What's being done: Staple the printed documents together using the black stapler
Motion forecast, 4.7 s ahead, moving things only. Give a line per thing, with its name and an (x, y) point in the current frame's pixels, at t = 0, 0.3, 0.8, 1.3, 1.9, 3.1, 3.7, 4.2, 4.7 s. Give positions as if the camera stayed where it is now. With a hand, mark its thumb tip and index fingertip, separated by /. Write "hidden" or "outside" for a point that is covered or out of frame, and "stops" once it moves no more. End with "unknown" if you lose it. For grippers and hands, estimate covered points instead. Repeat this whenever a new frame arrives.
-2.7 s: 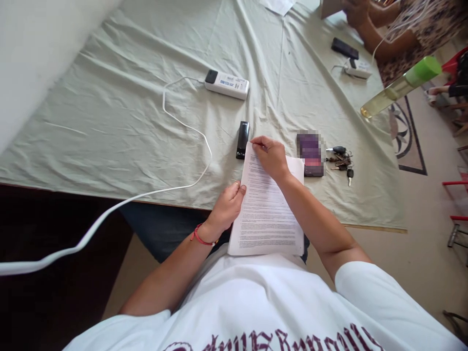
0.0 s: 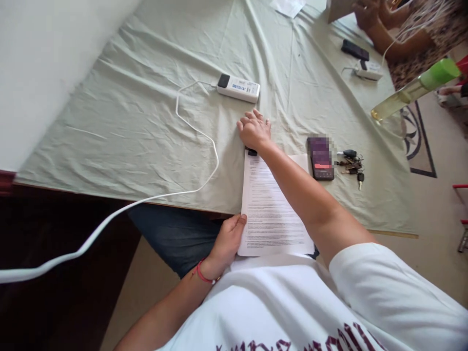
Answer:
left hand: (250, 214)/(255, 218) (258, 222)/(262, 222) (268, 233)/(269, 227) (265, 237)/(265, 234) (263, 239)/(263, 235) (261, 233)/(257, 224) (257, 227)/(255, 225) (259, 235)/(250, 227) (246, 226)/(245, 223)
right hand: (237, 123)/(237, 124) (244, 127)/(238, 124) (247, 126)/(240, 124) (235, 124)/(239, 122) (272, 131)/(268, 121) (276, 177)/(271, 166) (274, 212)/(266, 198) (273, 213)/(265, 200) (274, 206)/(265, 196)

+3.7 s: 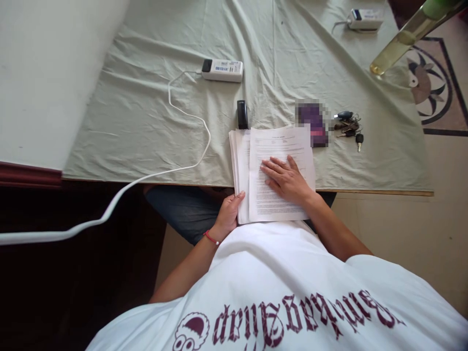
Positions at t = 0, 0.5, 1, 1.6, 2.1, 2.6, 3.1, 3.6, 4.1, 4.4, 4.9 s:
stack of printed documents: (272, 175) (269, 177) (266, 176) (259, 178) (260, 174) (259, 176) (258, 176) (257, 176) (256, 178) (253, 179) (248, 179)
left hand: (248, 193)/(250, 195) (249, 198)/(245, 196) (238, 192)/(241, 194) (233, 194)/(232, 193) (229, 197)/(229, 197) (226, 195)/(228, 195) (223, 194)/(227, 195) (223, 193)/(227, 195) (226, 195)/(228, 194) stops
right hand: (266, 180)/(258, 169) (265, 181)/(257, 171) (266, 175)/(257, 168) (248, 190)/(241, 174) (252, 184)/(245, 172) (237, 201)/(230, 191) (235, 199)/(230, 189) (230, 202)/(226, 190) (239, 197)/(231, 188) (262, 183)/(257, 169) (248, 190)/(245, 174)

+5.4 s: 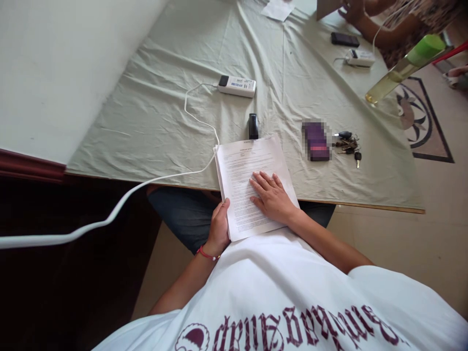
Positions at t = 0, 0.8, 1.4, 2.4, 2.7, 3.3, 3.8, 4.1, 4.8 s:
stack of printed documents: (256, 187) (281, 199) (280, 199) (283, 199) (280, 199) (279, 194) stops
left hand: (231, 198)/(236, 197) (263, 212)/(263, 209) (256, 191)/(258, 194) (258, 194)/(263, 197) (254, 176)/(249, 175) (255, 162)/(251, 161) (258, 157)/(261, 164) (257, 159)/(261, 167) (254, 163)/(257, 167)
right hand: (252, 197)/(249, 181) (272, 153)/(271, 145) (262, 153)/(263, 156) (258, 150)/(255, 155) (256, 146)/(252, 152) (253, 143)/(252, 151) (250, 148)/(248, 150) (250, 151)/(246, 151) (255, 147)/(246, 137)

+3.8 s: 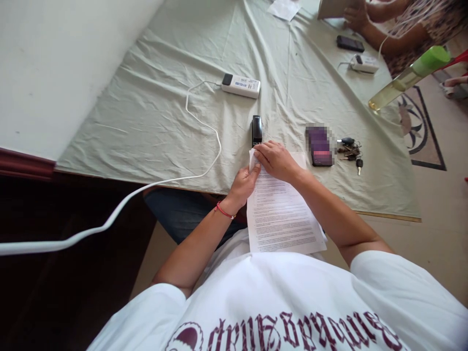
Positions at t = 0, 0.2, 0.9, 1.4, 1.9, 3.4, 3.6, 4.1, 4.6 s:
stack of printed documents: (283, 201) (283, 201) (280, 202) (278, 186) (278, 181) (278, 180) (276, 179) (273, 167) (269, 160)
left hand: (262, 162)/(265, 169) (262, 164)/(264, 172) (258, 168)/(260, 171) (250, 153)/(254, 154) (252, 148)/(248, 136) (256, 151)/(254, 137) (251, 147)/(247, 129) (250, 141)/(257, 140) (247, 142)/(247, 136)
right hand: (255, 153)/(251, 153) (254, 156)/(249, 155) (260, 152)/(251, 141) (307, 168)/(298, 161) (296, 173)/(290, 173) (293, 161)/(287, 163) (294, 158)/(290, 162) (294, 150)/(291, 153) (293, 160)/(289, 166)

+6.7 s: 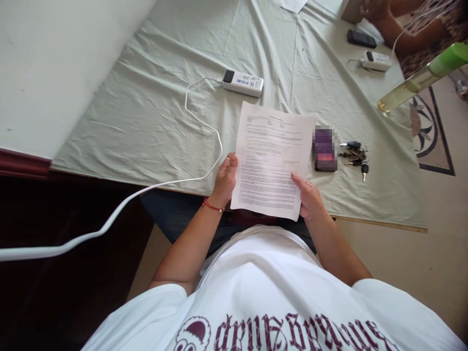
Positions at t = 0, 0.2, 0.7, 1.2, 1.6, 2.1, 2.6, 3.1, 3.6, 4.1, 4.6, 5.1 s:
stack of printed documents: (272, 161) (273, 159) (272, 163) (271, 187) (275, 190) (277, 196) (273, 195) stops
left hand: (236, 155)/(245, 156) (234, 157)/(248, 156) (248, 165)/(253, 160) (246, 186)/(254, 187) (256, 194)/(262, 192) (247, 174)/(249, 168) (243, 143)/(248, 142) (229, 134)/(246, 141) (228, 135)/(245, 138) (233, 135)/(244, 140) (234, 138)/(244, 142) (240, 142)/(244, 141)
right hand: (291, 174)/(286, 173) (292, 175)/(287, 172) (293, 174)/(290, 175) (299, 194)/(293, 193) (302, 194)/(296, 190) (308, 200)/(299, 194) (301, 196)/(290, 193) stops

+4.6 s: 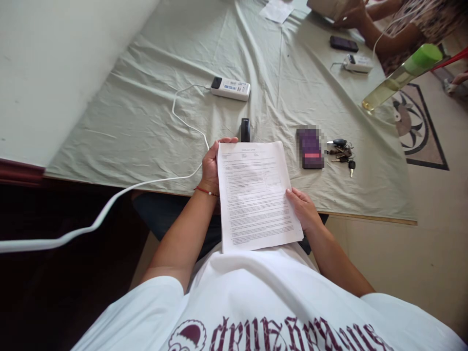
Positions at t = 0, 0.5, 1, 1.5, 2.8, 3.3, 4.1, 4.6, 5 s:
stack of printed documents: (257, 195) (258, 195) (259, 194) (261, 194) (266, 200) (268, 199) (269, 190) stops
left hand: (218, 139)/(228, 142) (224, 143)/(228, 142) (222, 141)/(228, 142) (222, 140)/(228, 147) (238, 152)/(238, 150) (235, 156)/(230, 149) (240, 148)/(239, 148) (239, 148)/(239, 148) (237, 145)/(236, 143)
right hand: (285, 190)/(279, 191) (286, 190)/(280, 191) (289, 191)/(282, 192) (290, 191)/(283, 192) (292, 194)/(288, 196) (292, 192)/(289, 193) (293, 186)/(288, 190) (294, 170)/(288, 175) (292, 173)/(290, 181)

